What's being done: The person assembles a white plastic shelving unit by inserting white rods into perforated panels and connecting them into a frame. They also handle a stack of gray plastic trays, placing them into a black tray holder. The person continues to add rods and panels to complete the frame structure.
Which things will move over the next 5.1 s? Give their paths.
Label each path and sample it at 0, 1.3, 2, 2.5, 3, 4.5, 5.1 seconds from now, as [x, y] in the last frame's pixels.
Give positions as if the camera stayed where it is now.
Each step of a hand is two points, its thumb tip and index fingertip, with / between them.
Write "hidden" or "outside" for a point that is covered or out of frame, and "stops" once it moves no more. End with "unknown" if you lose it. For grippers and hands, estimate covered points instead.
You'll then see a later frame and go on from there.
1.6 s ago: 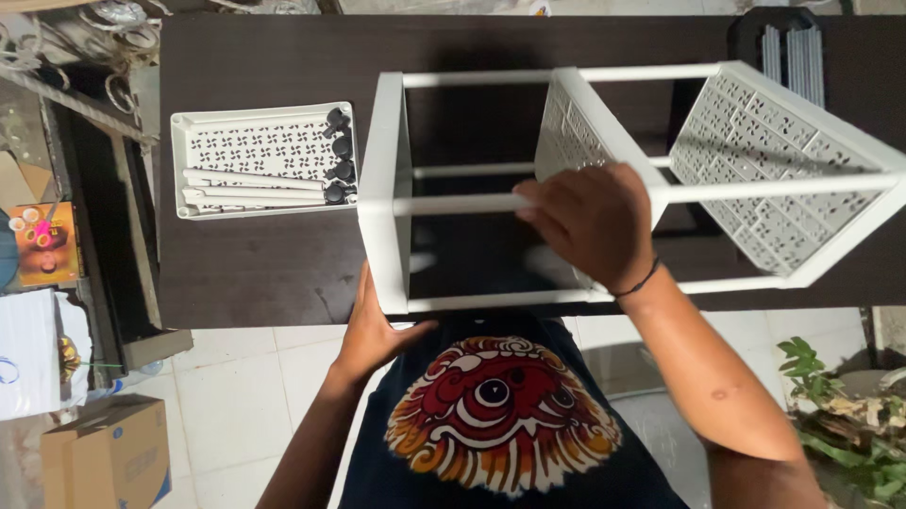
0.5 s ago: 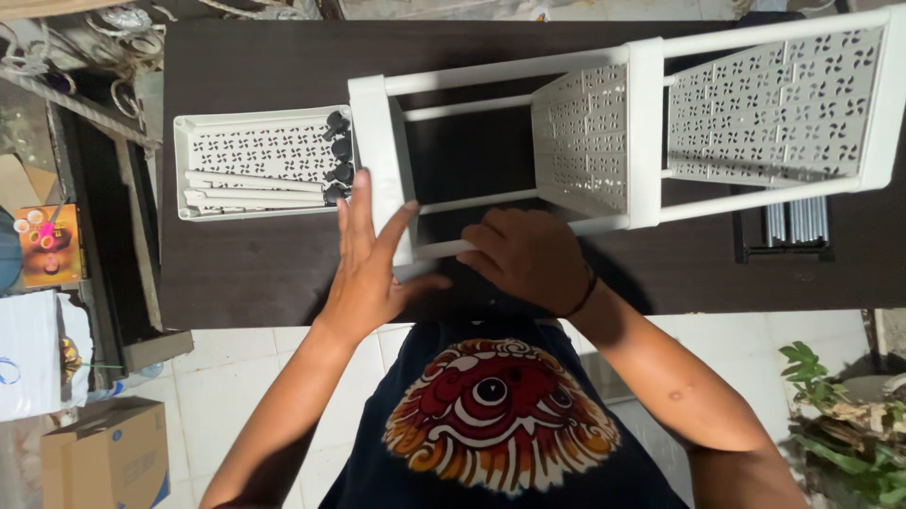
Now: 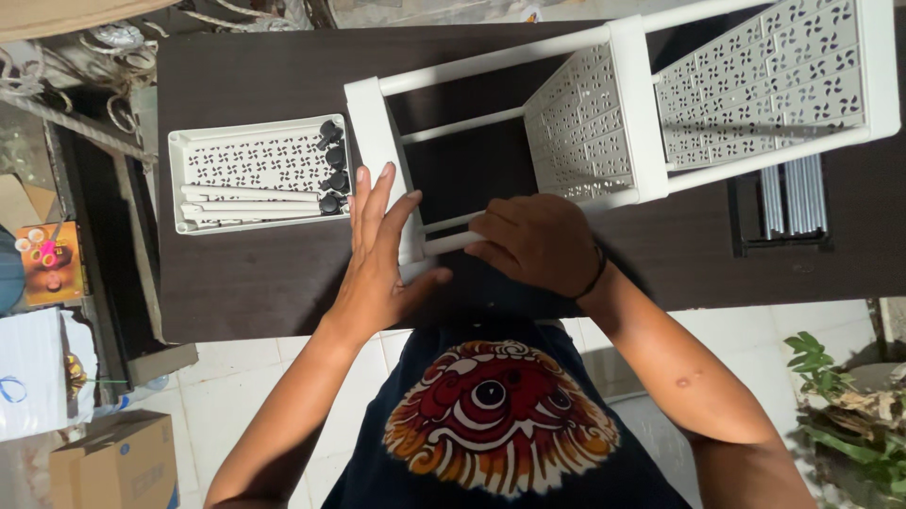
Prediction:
white plastic shelving frame: [612, 124] [590, 143] [590, 144] [577, 135] [556, 112] [511, 52] [522, 57]
left hand: [450, 275]/[419, 195] [482, 308]/[479, 283] [481, 297]/[479, 264] [389, 178]/[361, 133] [388, 197]/[379, 188] [448, 280]/[449, 218] [453, 264]/[445, 218]
right hand: [468, 250]/[480, 232] [469, 254]/[497, 274] [482, 261]/[506, 273] [496, 256]/[515, 269] [512, 242]/[525, 248] [555, 280]/[569, 211] [557, 272]/[571, 231]

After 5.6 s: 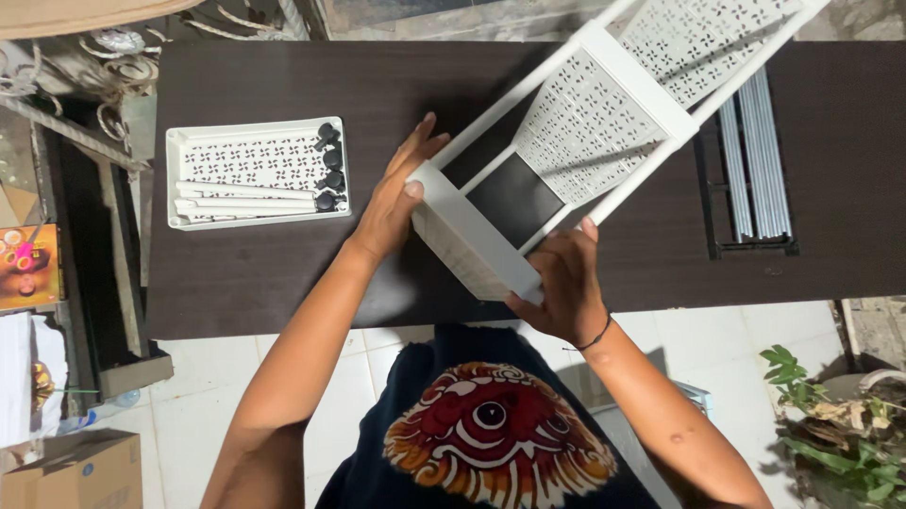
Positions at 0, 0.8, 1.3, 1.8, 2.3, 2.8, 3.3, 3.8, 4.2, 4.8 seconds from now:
white plastic shelving frame: [606, 116] [559, 62] [549, 64] [559, 59] [586, 49] [617, 56] [604, 67] [632, 87] [637, 97] [650, 98]
white plastic rod: hidden hidden hidden hidden hidden [300, 109] [360, 186] [429, 261] [425, 279] [420, 280]
left hand: [414, 184]/[441, 140] [364, 105]/[343, 85] [419, 176]/[393, 146] [374, 189]/[378, 168] [308, 144]/[315, 123] [331, 128]/[336, 115] [395, 189]/[400, 178] [480, 252]/[478, 231] [487, 257]/[482, 239] [495, 246]/[482, 245]
right hand: [505, 294]/[530, 263] [425, 208]/[455, 169] [429, 195]/[446, 158] [431, 199]/[456, 159] [490, 211]/[513, 193] [533, 203]/[544, 213] [533, 186]/[538, 203] [537, 187]/[549, 209] [534, 192]/[543, 207] [531, 191]/[538, 205]

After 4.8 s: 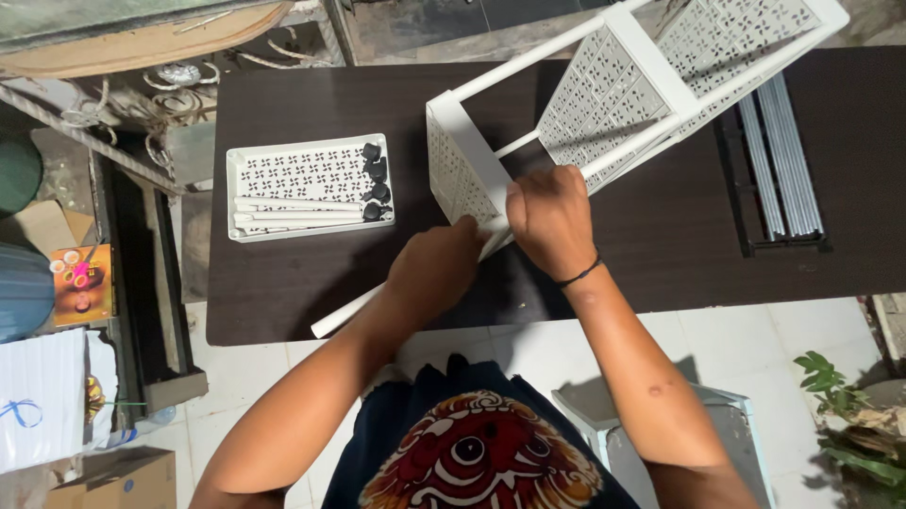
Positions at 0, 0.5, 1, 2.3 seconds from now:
white plastic shelving frame: [620, 92] [618, 106] [626, 101] [609, 76]
left hand: [480, 243]/[468, 243] [492, 244]/[473, 240] [504, 219]/[485, 248] [511, 217]/[495, 237]

